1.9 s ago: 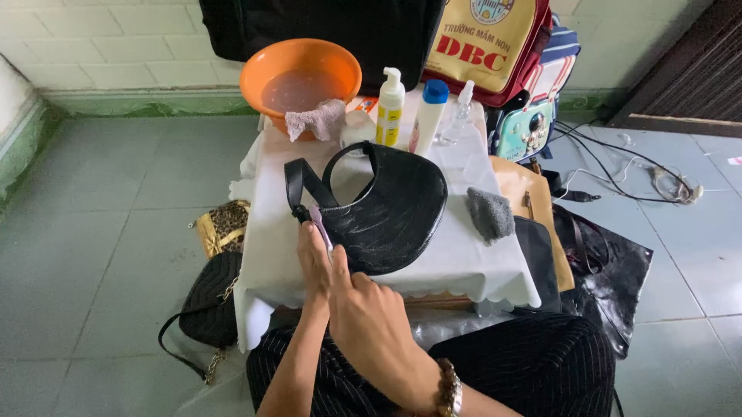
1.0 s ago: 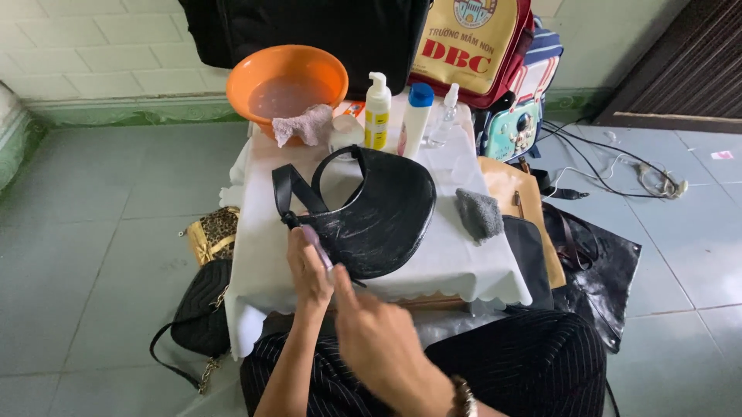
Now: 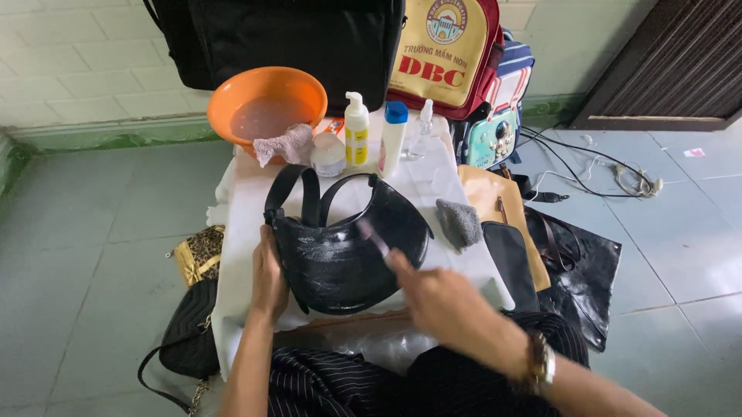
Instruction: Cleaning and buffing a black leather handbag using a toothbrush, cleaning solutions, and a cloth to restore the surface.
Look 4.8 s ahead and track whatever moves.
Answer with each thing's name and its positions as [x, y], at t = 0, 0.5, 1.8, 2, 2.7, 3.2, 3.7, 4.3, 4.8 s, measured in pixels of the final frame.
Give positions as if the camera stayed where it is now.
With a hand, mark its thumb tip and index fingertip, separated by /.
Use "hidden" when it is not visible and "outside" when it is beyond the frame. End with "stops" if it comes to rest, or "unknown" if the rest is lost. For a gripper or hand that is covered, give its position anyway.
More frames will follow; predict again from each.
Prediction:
black leather crescent handbag: [345, 255] [357, 265] [363, 258] [367, 256] [356, 256] [340, 252] [326, 235] [386, 235] [370, 240]
pink toothbrush: [385, 249] [410, 228] [422, 254] [363, 300] [448, 225] [447, 224] [455, 242] [421, 232] [403, 215]
left hand: [264, 229]/[302, 236] [277, 230]/[307, 240] [285, 221]/[311, 219] [285, 220]/[306, 222] [268, 210]/[298, 225] [259, 200]/[285, 202] [232, 191]/[268, 195] [380, 207]/[378, 202] [380, 160]/[372, 199]
right hand: [410, 287]/[393, 254] [424, 263]/[416, 232] [429, 292]/[425, 257] [386, 356]/[373, 312] [491, 241]/[459, 220] [486, 232]/[454, 215] [460, 266]/[456, 235] [423, 267]/[418, 239] [407, 258]/[401, 226]

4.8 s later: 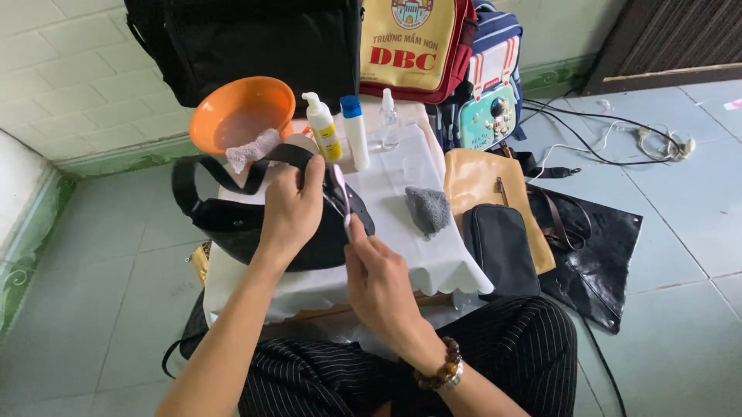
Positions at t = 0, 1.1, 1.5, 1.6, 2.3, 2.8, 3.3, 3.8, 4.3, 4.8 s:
black leather crescent handbag: [319, 234] [292, 228] [287, 227] [284, 230] [304, 221] [301, 227] [316, 231] [306, 227] [311, 238] [305, 240]
pink toothbrush: [347, 206] [327, 232] [333, 227] [324, 227] [349, 217] [359, 204] [346, 198] [342, 205] [340, 228] [351, 225]
left hand: [319, 155]/[321, 194] [262, 166]/[274, 199] [248, 172]/[262, 202] [257, 175]/[266, 205] [271, 150]/[290, 183] [231, 149]/[259, 155] [228, 162]/[250, 157] [254, 212]/[276, 241] [298, 284]/[266, 246] [256, 260]/[269, 247]
right hand: [353, 249]/[347, 217] [340, 286]/[333, 240] [343, 283]/[336, 239] [334, 285]/[325, 244] [358, 262]/[350, 227] [366, 252]/[360, 216] [370, 242]/[355, 202] [357, 273]/[348, 227] [381, 285]/[356, 243] [389, 279]/[367, 231]

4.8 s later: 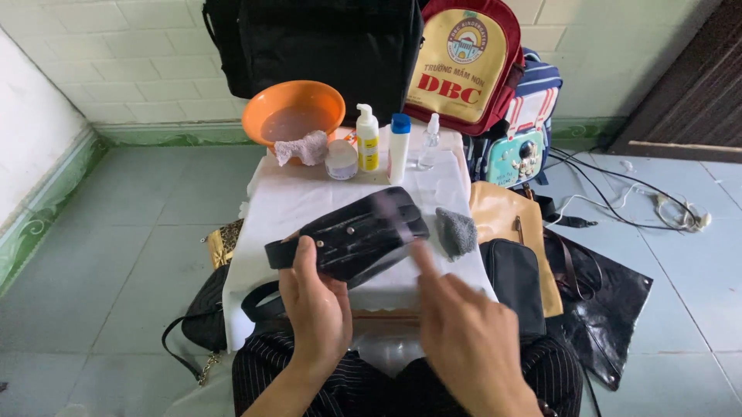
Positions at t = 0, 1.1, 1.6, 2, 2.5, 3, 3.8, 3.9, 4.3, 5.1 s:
black leather crescent handbag: [350, 237] [341, 220] [331, 216] [328, 218] [317, 217] [315, 215] [323, 223] stops
pink toothbrush: [403, 232] [405, 225] [371, 245] [357, 200] [382, 189] [380, 202] [341, 227] [366, 216] [374, 201] [378, 217]
left hand: [304, 246]/[316, 237] [273, 209]/[310, 191] [279, 193]/[324, 176] [279, 177]/[323, 182] [250, 176]/[287, 159] [297, 240]/[282, 219] [298, 259]/[290, 248] [307, 263]/[297, 254] [323, 235]/[329, 226] [297, 258]/[287, 226]
right hand: [429, 288]/[418, 240] [397, 275]/[406, 240] [372, 289]/[374, 253] [369, 243]/[364, 202] [396, 224]/[384, 194] [397, 251]/[385, 225] [373, 279]/[353, 229] [394, 260]/[378, 214] [403, 249]/[390, 204] [399, 267]/[388, 222]

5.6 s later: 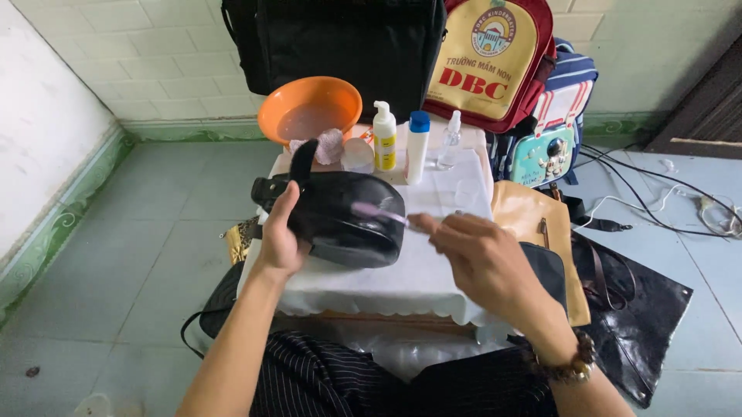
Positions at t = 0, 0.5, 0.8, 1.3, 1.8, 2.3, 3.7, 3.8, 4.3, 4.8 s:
black leather crescent handbag: [340, 218] [348, 209] [362, 204] [360, 197] [363, 196] [361, 194] [342, 210] [339, 208] [335, 195] [364, 216]
pink toothbrush: [394, 217] [412, 191] [399, 188] [377, 260] [378, 255] [362, 257] [382, 200] [387, 204] [397, 212] [421, 211]
left hand: [287, 185]/[324, 169] [302, 171]/[331, 156] [343, 124]/[346, 123] [334, 117]/[332, 115] [338, 115]/[335, 115] [338, 113]/[334, 115] [292, 145]/[335, 149] [288, 143]/[332, 146] [272, 135]/[306, 131] [405, 121]/[372, 137]
right hand: [438, 237]/[425, 250] [446, 218]/[430, 211] [443, 196]/[416, 182] [405, 262]/[391, 255] [411, 253]/[385, 248] [397, 257]/[372, 250] [418, 211]/[404, 214] [422, 215]/[401, 214] [403, 250]/[395, 221] [438, 245]/[430, 216]

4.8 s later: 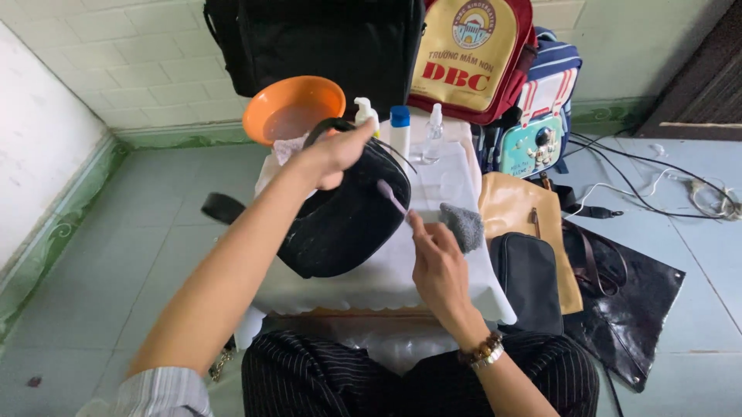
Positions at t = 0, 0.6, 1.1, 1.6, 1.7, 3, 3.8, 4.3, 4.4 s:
black leather crescent handbag: [348, 214] [366, 237] [376, 226] [358, 225] [350, 226] [336, 232] [326, 231] stops
pink toothbrush: [400, 206] [392, 267] [387, 265] [325, 264] [341, 268] [335, 281] [340, 262] [327, 231] [347, 200]
left hand: [382, 119]/[352, 136] [418, 185]/[377, 221] [308, 255]/[309, 220] [292, 220]/[304, 229] [281, 227]/[297, 219] [259, 247]/[288, 249] [262, 236]/[276, 251] [260, 244]/[280, 254] [260, 239]/[282, 250]
right hand: [419, 239]/[409, 211] [410, 304]/[399, 270] [402, 301]/[394, 272] [347, 300]/[334, 266] [367, 307]/[351, 276] [374, 316]/[351, 276] [380, 280]/[357, 265] [364, 236]/[357, 240] [381, 208]/[379, 211]

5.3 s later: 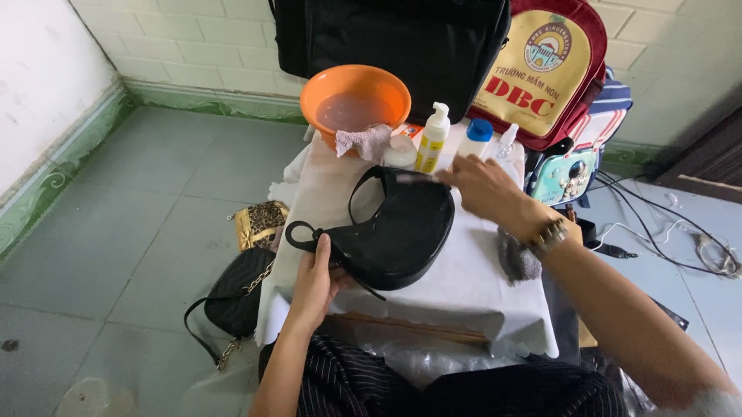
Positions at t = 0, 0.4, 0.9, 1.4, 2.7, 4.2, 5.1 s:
pink toothbrush: [429, 177] [411, 193] [401, 226] [370, 258] [455, 275] [445, 187] [465, 218]
left hand: [333, 226]/[337, 241] [328, 228]/[338, 244] [329, 233]/[339, 248] [326, 245]/[345, 254] [339, 269]/[336, 260] [336, 270]/[339, 262] [330, 266]/[330, 262]
right hand: [469, 193]/[445, 181] [448, 211]/[423, 196] [428, 246]/[414, 232] [402, 308]/[384, 263] [483, 319]/[465, 284] [482, 209]/[455, 186] [498, 248]/[476, 219]

